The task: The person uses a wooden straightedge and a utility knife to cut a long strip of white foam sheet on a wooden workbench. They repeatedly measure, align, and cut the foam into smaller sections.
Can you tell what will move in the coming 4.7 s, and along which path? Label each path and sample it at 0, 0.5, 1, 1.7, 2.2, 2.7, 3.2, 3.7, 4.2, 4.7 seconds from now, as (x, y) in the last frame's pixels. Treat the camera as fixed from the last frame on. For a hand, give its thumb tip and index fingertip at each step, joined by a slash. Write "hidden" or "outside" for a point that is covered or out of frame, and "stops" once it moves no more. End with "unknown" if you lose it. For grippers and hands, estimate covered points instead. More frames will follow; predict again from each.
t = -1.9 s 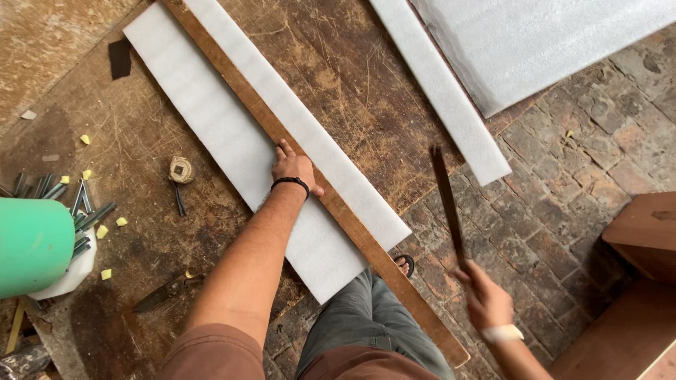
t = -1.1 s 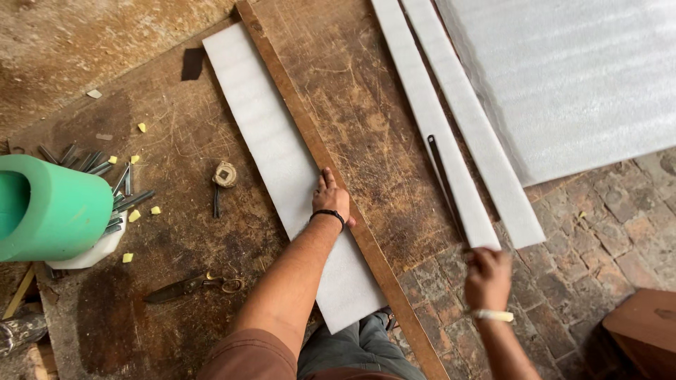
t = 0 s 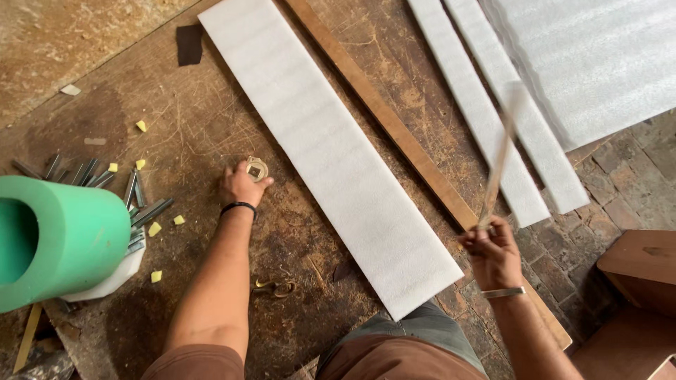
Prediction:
thin steel ruler blade: (499, 169) (403, 170) (409, 160) (371, 168) (446, 190) (407, 239) (426, 271) (420, 268) (428, 275) (430, 277)
small round tape measure: (255, 170) (375, 227) (376, 224) (342, 238) (342, 236) (346, 236) stops
left hand: (270, 181)/(244, 159) (368, 223)/(377, 211) (401, 225)/(374, 209) (350, 235)/(344, 232) (353, 234)/(345, 232) (356, 235)/(347, 232) stops
right hand: (477, 238)/(480, 228) (393, 225)/(390, 228) (389, 214)/(393, 222) (397, 204)/(406, 204) (441, 204)/(433, 193) (412, 248)/(409, 247) (418, 271)/(411, 245) stops

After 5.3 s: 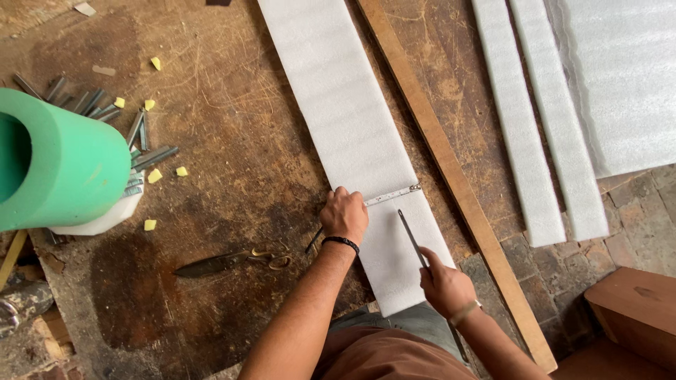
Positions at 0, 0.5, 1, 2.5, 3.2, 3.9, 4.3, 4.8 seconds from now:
long wooden straightedge: (439, 146) (439, 146) (439, 146) (439, 146) (439, 146) (398, 77) (370, 99) (382, 130)
thin steel ruler blade: (427, 268) (392, 220) (393, 217) (345, 94) (344, 95) (453, 181) (416, 210) (421, 263)
small round tape measure: (350, 206) (324, 141) (286, 50) (279, 49) (280, 52) (258, 59) (224, 126) (236, 130)
left hand: (360, 206)/(353, 203) (330, 137)/(334, 139) (288, 46)/(287, 56) (288, 53)/(284, 53) (285, 54)/(282, 56) (266, 54)/(266, 52) (244, 116)/(221, 99) (373, 138)/(344, 103)
right hand: (420, 266)/(418, 246) (390, 220)/(385, 210) (392, 222)/(390, 219) (337, 70)/(330, 52) (332, 72)/(327, 53) (432, 186)/(456, 176) (398, 213)/(421, 201) (401, 258)/(419, 235)

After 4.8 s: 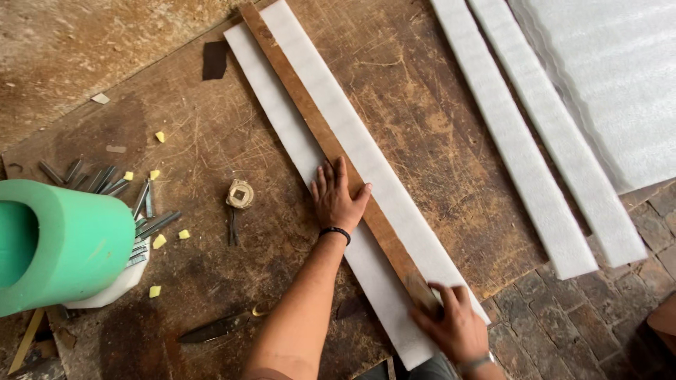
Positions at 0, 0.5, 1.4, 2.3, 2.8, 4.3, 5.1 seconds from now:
long wooden straightedge: (354, 185) (352, 187) (355, 206) (354, 207) (355, 204) (347, 193) (347, 178)
thin steel ruler blade: (435, 312) (449, 328) (465, 369) (465, 366) (465, 365) (442, 350) (411, 252)
right hand: (412, 309)/(430, 280) (427, 331)/(441, 297) (440, 366)/(454, 339) (439, 364)/(455, 339) (440, 362)/(454, 336) (423, 349)/(443, 327) (430, 312)/(439, 302)

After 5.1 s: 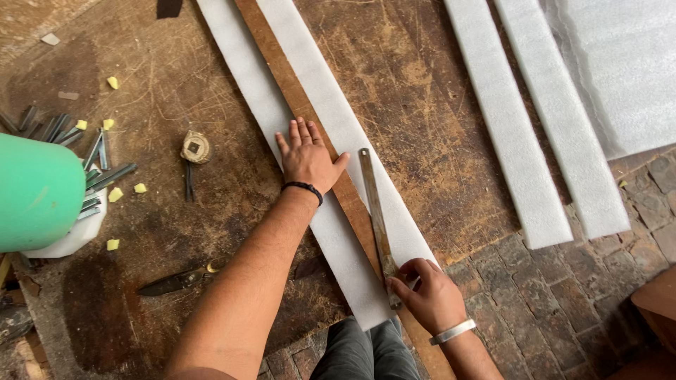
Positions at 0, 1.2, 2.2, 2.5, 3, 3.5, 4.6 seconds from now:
long wooden straightedge: (322, 148) (286, 88) (307, 120) (314, 138) (326, 175) (339, 191) (345, 196)
thin steel ruler blade: (379, 227) (271, 25) (370, 206) (366, 210) (417, 304) (429, 330) (438, 342)
left hand: (346, 157)/(308, 125) (323, 166)/(294, 102) (325, 153)/(296, 90) (346, 205)/(335, 169) (365, 244)/(325, 173) (366, 228)/(350, 202) (378, 246)/(364, 234)
right hand: (393, 289)/(405, 279) (257, 21)/outside (366, 212)/(354, 179) (361, 209)/(352, 179) (411, 308)/(404, 281) (424, 330)/(418, 306) (437, 350)/(433, 327)

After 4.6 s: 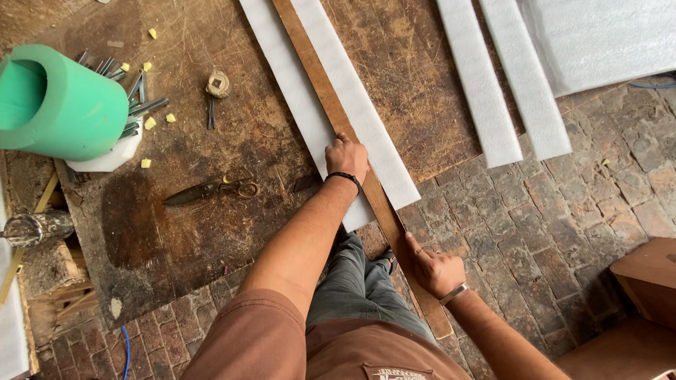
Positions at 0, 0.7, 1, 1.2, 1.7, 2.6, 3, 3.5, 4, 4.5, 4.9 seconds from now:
long wooden straightedge: (340, 121) (340, 116) (340, 116) (339, 115) (331, 108) (337, 110) (338, 109) (338, 108) (339, 112) (343, 122) (345, 126)
thin steel ruler blade: (414, 248) (413, 233) (409, 228) (414, 236) (425, 272) (432, 271) (439, 282) (446, 232) (391, 157) (391, 160) (422, 115)
narrow white foam strip: (351, 90) (351, 90) (351, 90) (351, 90) (351, 90) (351, 90) (351, 90) (351, 90) (343, 66) (347, 73) (347, 76)
left hand: (367, 168)/(356, 159) (379, 189)/(356, 144) (379, 188)/(357, 146) (375, 188)/(355, 146) (366, 183)/(349, 141) (373, 177)/(346, 126) (375, 178)/(348, 126) (372, 179)/(347, 128) (368, 173)/(344, 126) (374, 192)/(348, 145) (381, 186)/(354, 145)
right hand: (413, 258)/(409, 233) (409, 238)/(404, 214) (404, 232)/(399, 206) (412, 250)/(408, 222) (437, 301)/(432, 270) (447, 298)/(438, 273) (452, 301)/(444, 276) (460, 278)/(465, 261) (404, 190)/(403, 189) (414, 198)/(418, 195) (450, 162)/(450, 157)

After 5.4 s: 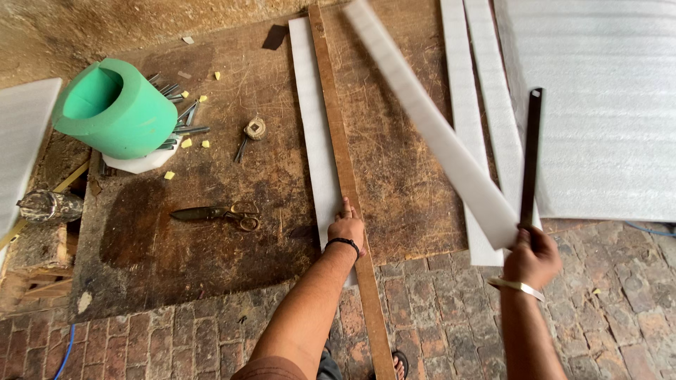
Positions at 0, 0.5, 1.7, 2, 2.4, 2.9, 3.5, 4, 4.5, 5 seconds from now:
long wooden straightedge: (348, 188) (345, 187) (386, 174) (387, 167) stops
thin steel ruler blade: (530, 167) (437, 174) (382, 166) (381, 160) (388, 164) (390, 161) (394, 168) (366, 114) (327, 115) (338, 94)
small round tape measure: (255, 129) (255, 129) (255, 129) (255, 129) (255, 129) (255, 129) (255, 129) (255, 129) (269, 120) (300, 69)
wide white foam piece: (318, 146) (318, 146) (322, 146) (322, 144) (329, 151) (329, 151) (336, 162) (344, 166) stops
narrow white foam strip: (431, 127) (464, 109) (467, 104) stops
left hand: (368, 245)/(348, 204) (367, 235)/(346, 202) (317, 227)/(316, 185) (316, 226)/(314, 185) (307, 205)/(303, 180) (312, 164)/(311, 146) (331, 195)/(332, 163) (285, 148)/(271, 129) (288, 141)/(278, 130) (315, 83)/(312, 76)
right hand: (520, 228)/(521, 223) (450, 218)/(447, 214) (370, 201)/(388, 196) (391, 192)/(399, 189) (396, 198)/(405, 197) (397, 193)/(403, 193) (405, 195)/(413, 191) (370, 138)/(374, 140) (331, 125)/(331, 125) (325, 99)/(325, 107)

